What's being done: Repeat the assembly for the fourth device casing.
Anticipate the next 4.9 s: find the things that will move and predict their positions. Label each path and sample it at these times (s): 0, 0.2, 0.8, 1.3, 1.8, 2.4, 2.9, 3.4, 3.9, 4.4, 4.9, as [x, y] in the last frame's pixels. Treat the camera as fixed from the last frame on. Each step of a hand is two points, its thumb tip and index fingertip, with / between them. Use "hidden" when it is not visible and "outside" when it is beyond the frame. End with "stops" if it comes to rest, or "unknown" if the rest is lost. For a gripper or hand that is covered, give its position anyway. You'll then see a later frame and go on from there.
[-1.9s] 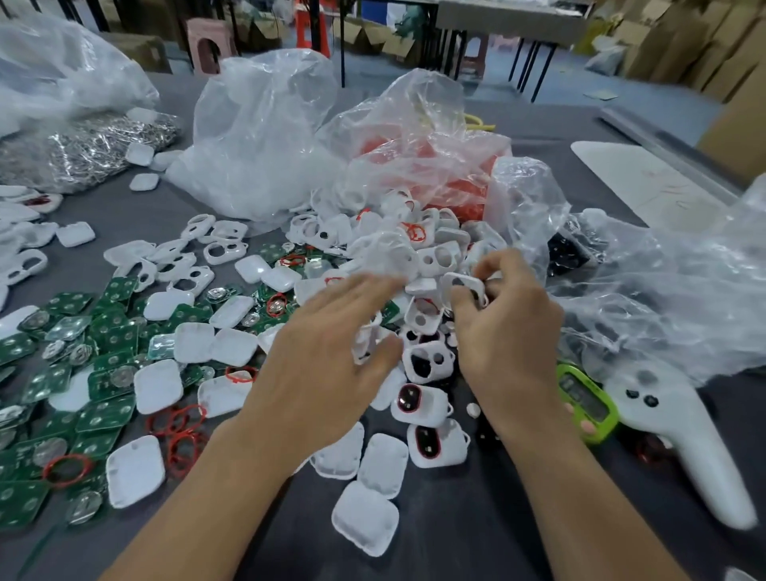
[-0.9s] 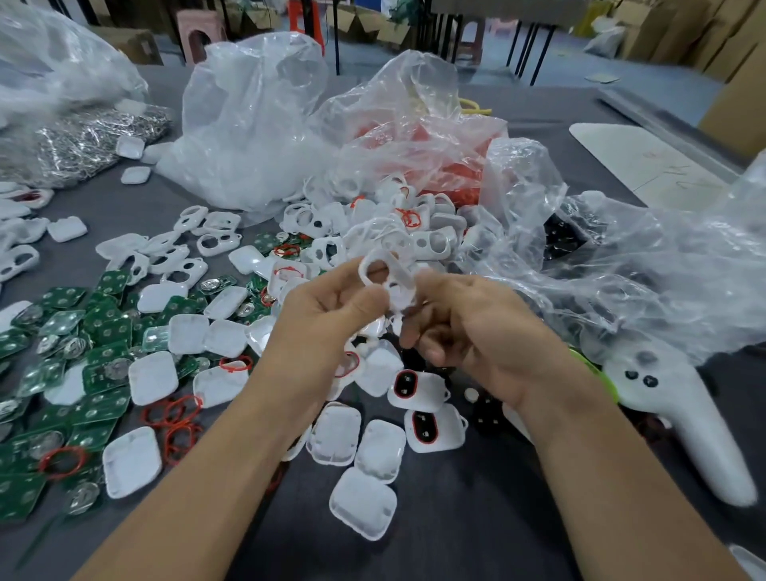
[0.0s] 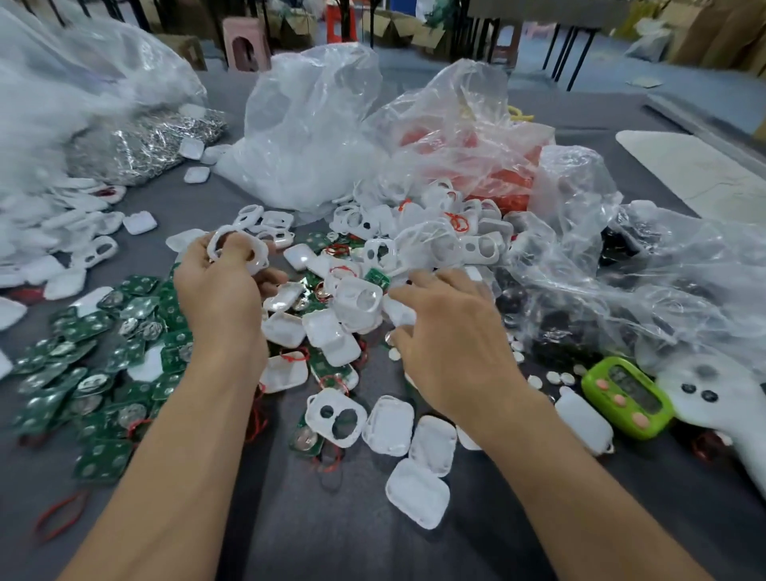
white casing front shell: [237, 247] [262, 246] [400, 292] [434, 295] [427, 296] [432, 302] [432, 306] [431, 306] [417, 313] [425, 310] [432, 309]
red oval ring: hidden hidden [439, 294] [446, 293] [441, 294] [434, 296] [437, 302] [435, 303] [421, 309] [435, 299] [435, 306]
left hand: [241, 243]/[246, 242] [272, 239]/[274, 238] [409, 297]/[416, 275] [448, 307]/[445, 255] [434, 303]/[448, 276] [430, 306]/[444, 283] [431, 310]/[440, 287] [430, 310]/[431, 281] [408, 313]/[425, 291] [415, 307]/[427, 284] [435, 311]/[435, 274]
right hand: [398, 321]/[386, 296] [346, 369]/[323, 376] [452, 282]/[442, 273] [453, 285]/[446, 277] [448, 283]/[441, 290] [448, 286]/[445, 290] [449, 294]/[444, 295] [451, 291]/[444, 295] [435, 301]/[429, 308] [443, 292]/[441, 287] [445, 294]/[441, 295]

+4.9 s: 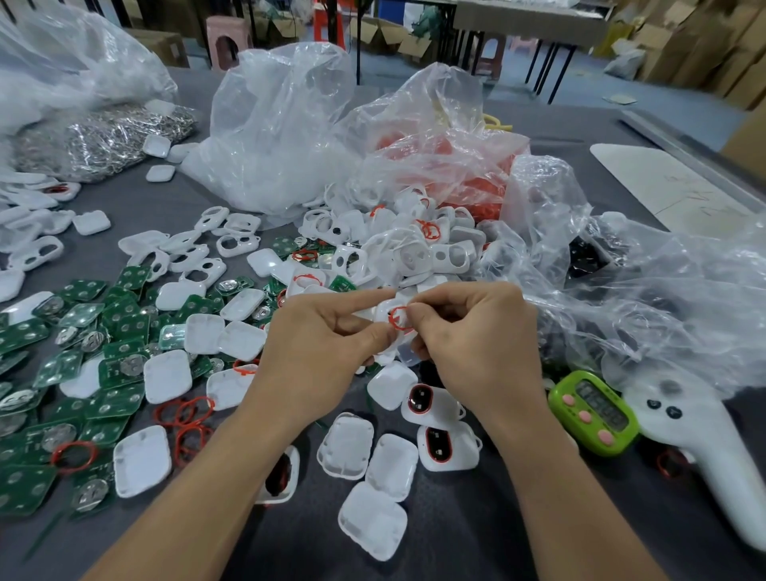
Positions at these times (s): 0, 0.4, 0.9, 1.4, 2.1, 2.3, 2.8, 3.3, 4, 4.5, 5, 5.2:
white casing front shell: [395, 321] [395, 323] [381, 329] [395, 349] [398, 355] [397, 349] [397, 340] [396, 331] [395, 311] [346, 300] [329, 297] [329, 297]
red oval ring: [399, 317] [398, 318] [385, 315] [397, 330] [396, 336] [394, 333] [397, 325] [397, 322] [398, 302] [346, 288] [328, 284] [329, 287]
left hand: [398, 323]/[398, 285] [396, 331]/[396, 299] [375, 321]/[388, 302] [400, 338]/[419, 318] [406, 347]/[418, 327] [395, 355]/[419, 327] [395, 351]/[415, 318] [387, 324]/[400, 304] [402, 317]/[422, 291] [359, 305]/[354, 294] [343, 301]/[339, 289] [343, 302]/[337, 293]
right hand: [410, 305]/[404, 307] [408, 307]/[402, 306] [386, 319]/[388, 309] [391, 340]/[410, 320] [396, 345]/[414, 328] [389, 346]/[408, 332] [400, 327]/[406, 315] [401, 318]/[405, 302] [396, 303]/[395, 288] [462, 304]/[448, 262] [459, 286]/[442, 254] [443, 322]/[437, 292]

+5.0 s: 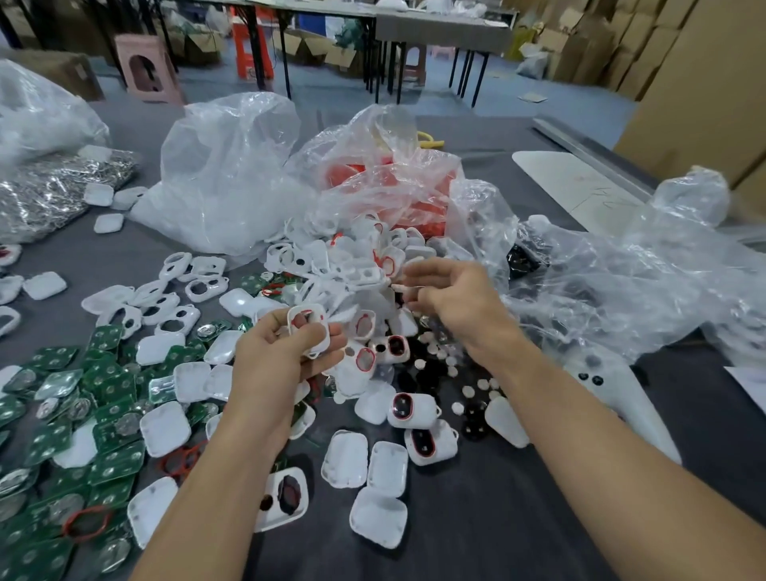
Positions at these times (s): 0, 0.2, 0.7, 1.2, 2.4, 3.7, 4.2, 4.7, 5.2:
white casing front shell: [308, 329] [308, 330] [297, 327] [300, 323] [336, 338] [348, 334] [362, 342] [372, 349] [374, 357]
black oval lens insert: hidden hidden hidden hidden hidden [449, 326] [370, 338] [371, 347] [370, 347]
left hand: [322, 331]/[316, 321] [321, 332]/[314, 325] [310, 330]/[307, 322] [308, 328]/[318, 311] [336, 327]/[352, 325] [355, 329]/[355, 310] [358, 349]/[381, 326] [366, 359]/[405, 342] [368, 359]/[413, 338]
right hand: [420, 302]/[402, 277] [410, 335]/[401, 309] [402, 321]/[399, 316] [427, 322]/[414, 302] [403, 360]/[400, 358] [416, 314]/[413, 306] [382, 332]/[379, 329] [375, 339]/[389, 346] [376, 346]/[383, 337]

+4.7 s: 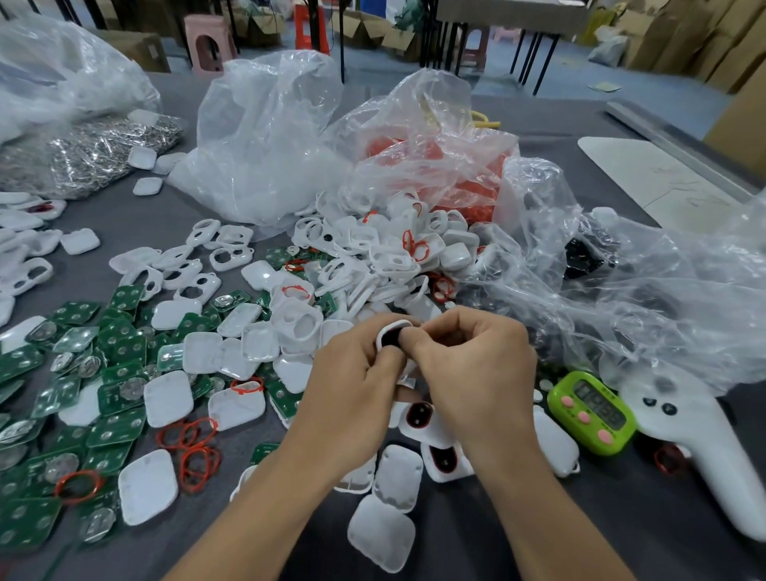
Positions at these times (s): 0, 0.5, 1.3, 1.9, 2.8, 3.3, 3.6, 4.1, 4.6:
white casing front shell: [394, 339] [395, 349] [409, 345] [427, 339] [412, 339] [414, 345] [416, 337] [411, 336] [418, 335]
black oval lens insert: [393, 337] [392, 336] [408, 334] [425, 326] [410, 329] [412, 335] [412, 327] stops
small white round button: hidden hidden hidden hidden hidden [519, 405] [457, 320] [450, 333] [446, 324]
left hand: [386, 349]/[432, 335] [387, 350]/[442, 331] [408, 340]/[431, 316] [420, 338]/[443, 307] [401, 328]/[428, 305] [405, 331]/[438, 312] [403, 329]/[425, 301] [402, 327]/[424, 298] [413, 348]/[409, 310]
right hand: [398, 328]/[414, 337] [398, 336]/[408, 327] [412, 332]/[413, 305] [423, 317]/[446, 291] [535, 378]/[529, 389] [526, 380]/[521, 387] [450, 329]/[466, 329] [445, 346]/[444, 320] [439, 325]/[443, 328]

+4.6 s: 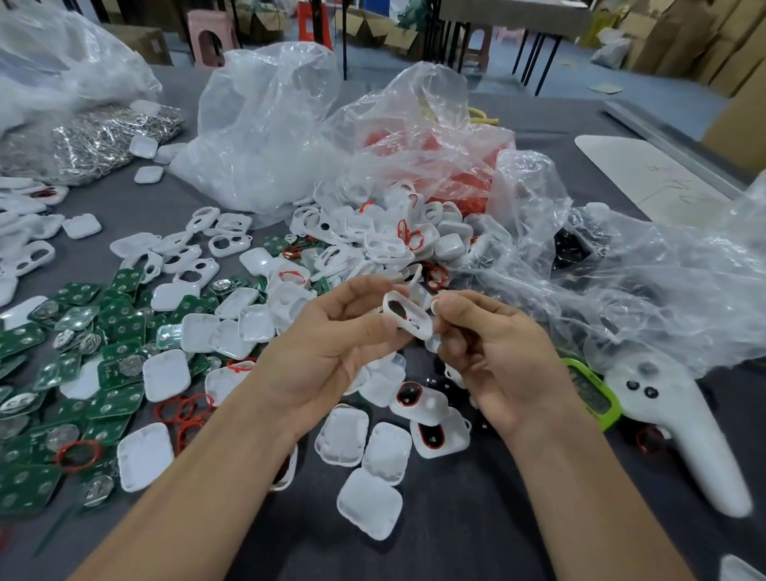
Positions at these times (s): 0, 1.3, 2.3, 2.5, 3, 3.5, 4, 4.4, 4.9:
white casing front shell: [408, 315] [411, 336] [420, 323] [418, 323] [420, 324] [361, 277] [231, 241] [250, 244] [268, 252]
black oval lens insert: [397, 309] [403, 331] [417, 310] [415, 310] [418, 311] [357, 268] [226, 234] [245, 239] [264, 245]
small white round button: [436, 305] hidden [423, 336] [421, 336] [392, 312] [366, 290] [236, 251] [255, 255] [272, 263]
left hand: [403, 327]/[400, 291] [400, 365]/[420, 310] [407, 318]/[437, 283] [408, 319]/[437, 282] [411, 320]/[437, 286] [353, 280]/[375, 247] [218, 243]/[241, 212] [234, 247]/[257, 217] [254, 253]/[279, 224]
right hand: [429, 307]/[433, 309] [408, 326]/[419, 311] [432, 295]/[406, 329] [429, 308]/[404, 332] [413, 336]/[402, 339] [442, 282]/[431, 305] [317, 246]/[302, 247] [342, 235]/[332, 239] [337, 249]/[343, 247]

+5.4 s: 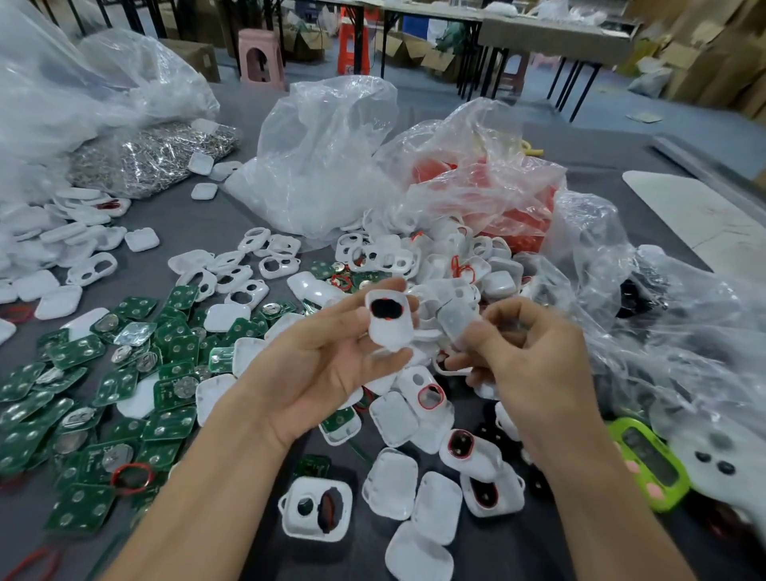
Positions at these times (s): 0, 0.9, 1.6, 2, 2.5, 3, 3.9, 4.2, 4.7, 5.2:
white casing front shell: [389, 319] [430, 344] [434, 353] [393, 321] [398, 328] [419, 345] [429, 363] stops
black oval lens insert: [385, 308] [428, 335] [431, 342] [389, 311] [396, 317] [416, 334] hidden hidden hidden hidden
translucent square diffuser sheet: [458, 321] [429, 338] [433, 350] [391, 319] [397, 325] [417, 343] hidden hidden hidden hidden
green circuit board: [403, 285] [458, 313] [453, 319] [450, 321] [475, 331] [480, 327] [433, 362] stops
left hand: [379, 317]/[408, 287] [429, 347]/[447, 314] [431, 352]/[455, 319] [384, 326]/[410, 288] [389, 329]/[420, 295] [407, 347]/[438, 314] [422, 353]/[449, 332] stops
right hand: [465, 324]/[475, 332] [445, 361]/[438, 343] [449, 338]/[452, 312] [438, 342]/[433, 315] [474, 334]/[478, 317] [479, 339]/[484, 315] [439, 350]/[444, 344] [441, 350]/[448, 339] [439, 344]/[443, 332] [441, 341]/[445, 332]

